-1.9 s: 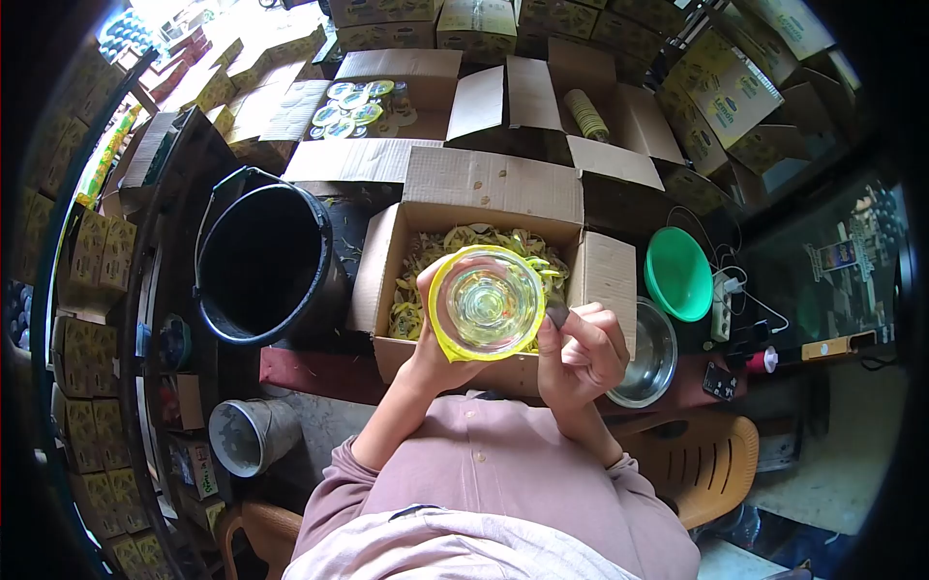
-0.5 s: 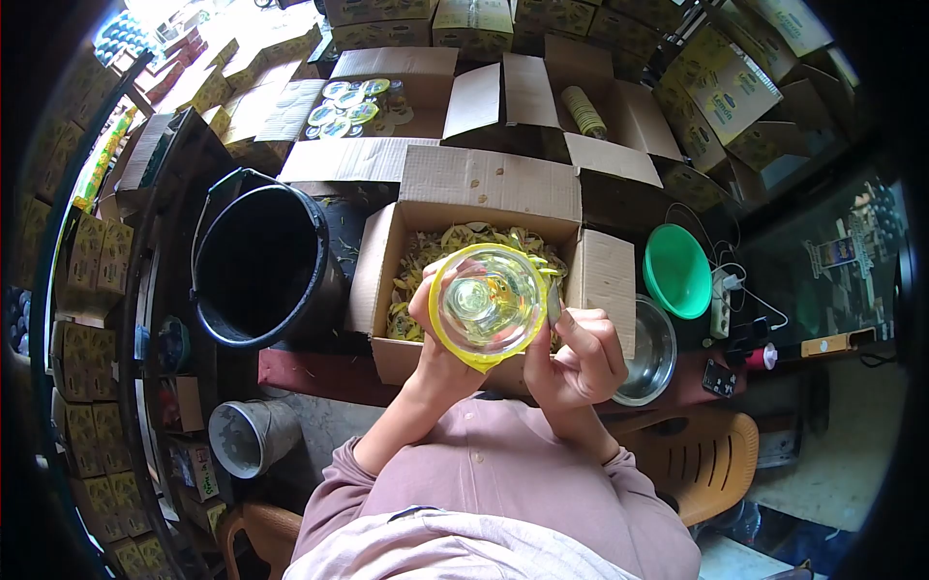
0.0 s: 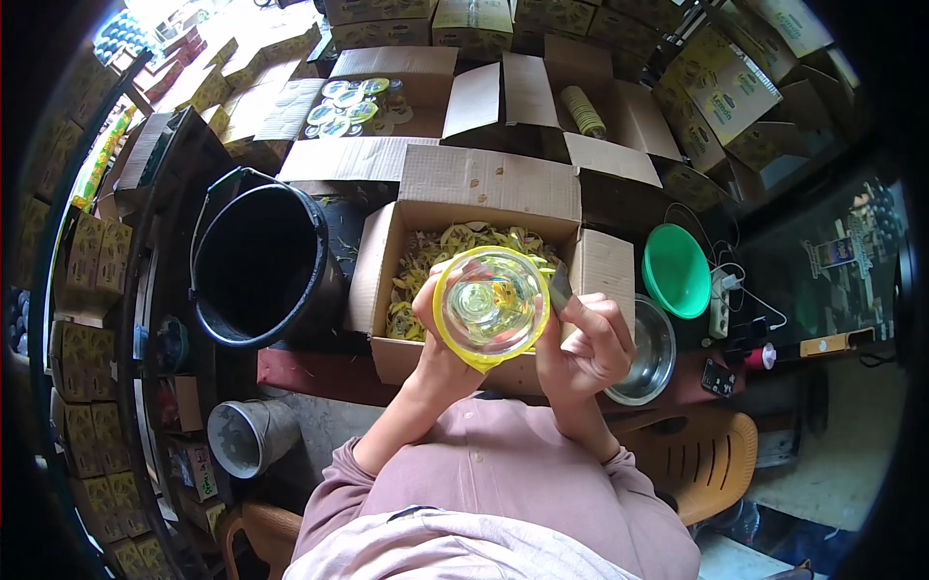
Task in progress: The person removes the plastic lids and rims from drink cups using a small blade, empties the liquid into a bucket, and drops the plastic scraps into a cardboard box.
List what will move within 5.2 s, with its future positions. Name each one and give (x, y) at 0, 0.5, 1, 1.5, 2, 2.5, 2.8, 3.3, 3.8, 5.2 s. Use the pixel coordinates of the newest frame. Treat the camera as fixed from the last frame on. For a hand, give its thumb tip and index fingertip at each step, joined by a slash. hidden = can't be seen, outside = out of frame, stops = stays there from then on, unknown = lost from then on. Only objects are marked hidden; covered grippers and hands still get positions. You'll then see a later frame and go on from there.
clear plastic cup with yellow rim: (489, 303) (491, 300) (491, 302) (495, 302) (500, 309) (502, 317) (499, 313) (502, 301) stops
left hand: (516, 331)/(456, 273) (518, 329)/(462, 273) (514, 336)/(465, 265) (512, 338)/(477, 263) (514, 341)/(494, 271) (513, 356)/(499, 278) (511, 357)/(502, 283) (510, 344)/(496, 259) (524, 340)/(490, 255) (521, 339)/(495, 266)

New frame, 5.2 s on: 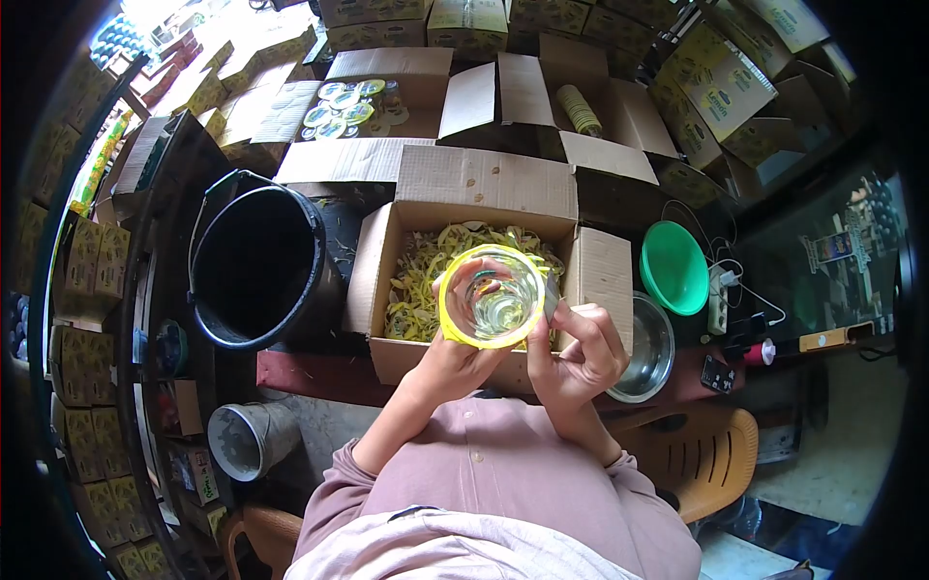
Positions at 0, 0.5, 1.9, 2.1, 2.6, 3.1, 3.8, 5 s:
clear plastic cup with yellow rim: (493, 299) (500, 304) (493, 297) (493, 299) (501, 315) (504, 327) (496, 311) (490, 305)
small metal blade: (552, 297) (560, 279) (554, 294) (546, 297) (558, 296) (560, 300) (548, 310) (545, 311)
left hand: (518, 336)/(492, 264) (523, 348)/(502, 270) (507, 336)/(484, 255) (512, 343)/(488, 258) (513, 356)/(501, 280) (511, 373)/(504, 286) (523, 352)/(494, 269) (519, 352)/(485, 266)
right hand: (540, 311)/(550, 299) (550, 302)/(564, 285) (545, 311)/(557, 293) (538, 313)/(549, 295) (546, 318)/(560, 300) (549, 318)/(562, 304) (539, 325)/(551, 310) (536, 328)/(549, 315)

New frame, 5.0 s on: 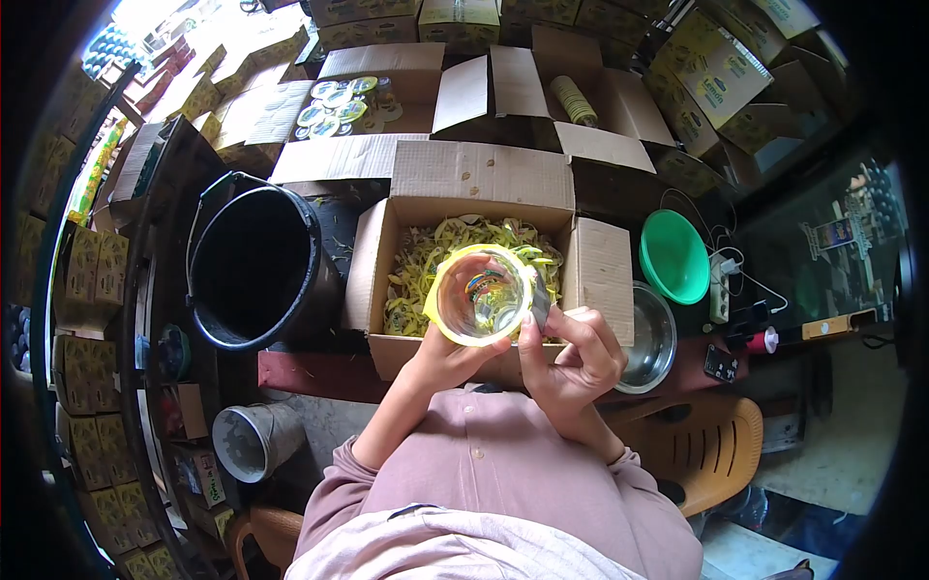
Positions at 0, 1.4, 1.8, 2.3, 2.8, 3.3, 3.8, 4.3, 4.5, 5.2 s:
small metal blade: (540, 302) (551, 290) (547, 291) (547, 289) (553, 285) (554, 291) (548, 291) (551, 292) (552, 288) (547, 295)
left hand: (515, 344)/(478, 258) (518, 355)/(493, 266) (509, 358)/(496, 277) (508, 338)/(486, 250) (521, 344)/(496, 263) (520, 345)/(496, 266) (506, 348)/(492, 272) (506, 351)/(497, 278) (505, 355)/(497, 281) (516, 352)/(496, 264)

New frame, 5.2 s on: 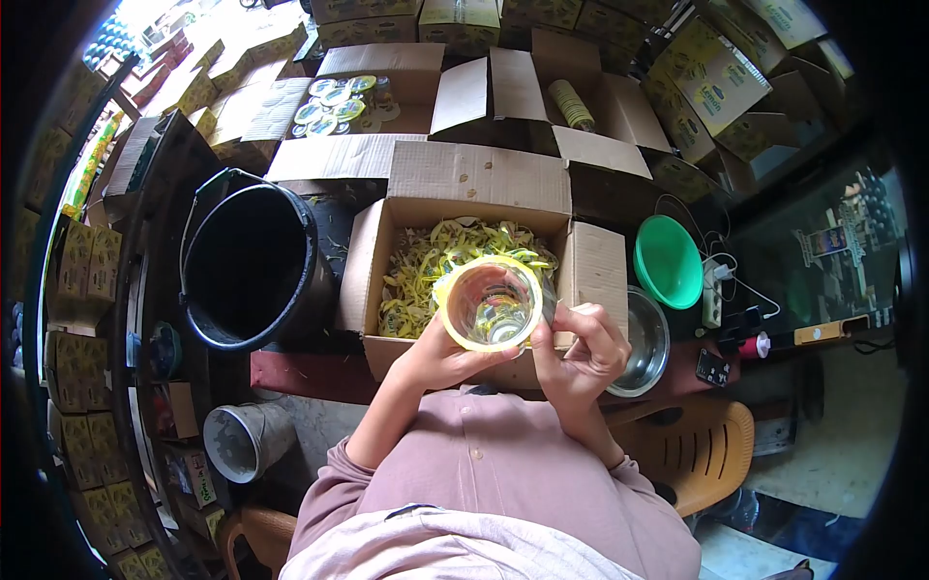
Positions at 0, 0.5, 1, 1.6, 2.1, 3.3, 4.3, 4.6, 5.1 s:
left hand: (516, 356)/(497, 269) (507, 354)/(500, 281) (508, 365)/(509, 290) (507, 361)/(503, 277) (510, 344)/(491, 263) (500, 356)/(497, 290) (512, 355)/(501, 268) stops

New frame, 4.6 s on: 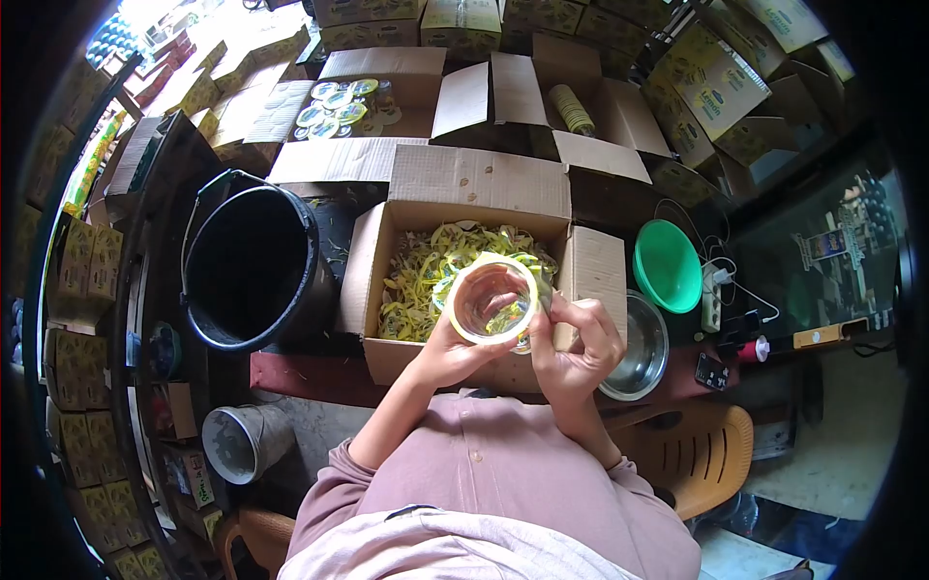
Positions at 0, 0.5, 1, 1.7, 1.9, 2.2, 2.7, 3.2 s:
small metal blade: (546, 294) (545, 297) (540, 297) (542, 300) (543, 298) (546, 298) (537, 312) (534, 304)
left hand: (515, 343)/(497, 263) (515, 340)/(496, 266) (511, 339)/(494, 269) (513, 345)/(495, 271) (510, 347)/(497, 278) (510, 352)/(503, 284) (513, 347)/(492, 270) (510, 345)/(492, 273)
right hand: (540, 307)/(548, 297) (537, 314)/(546, 297) (531, 309)/(541, 305) (532, 318)/(543, 312) (535, 316)/(545, 309) (539, 314)/(546, 304) (529, 327)/(539, 322) (528, 319)/(536, 305)

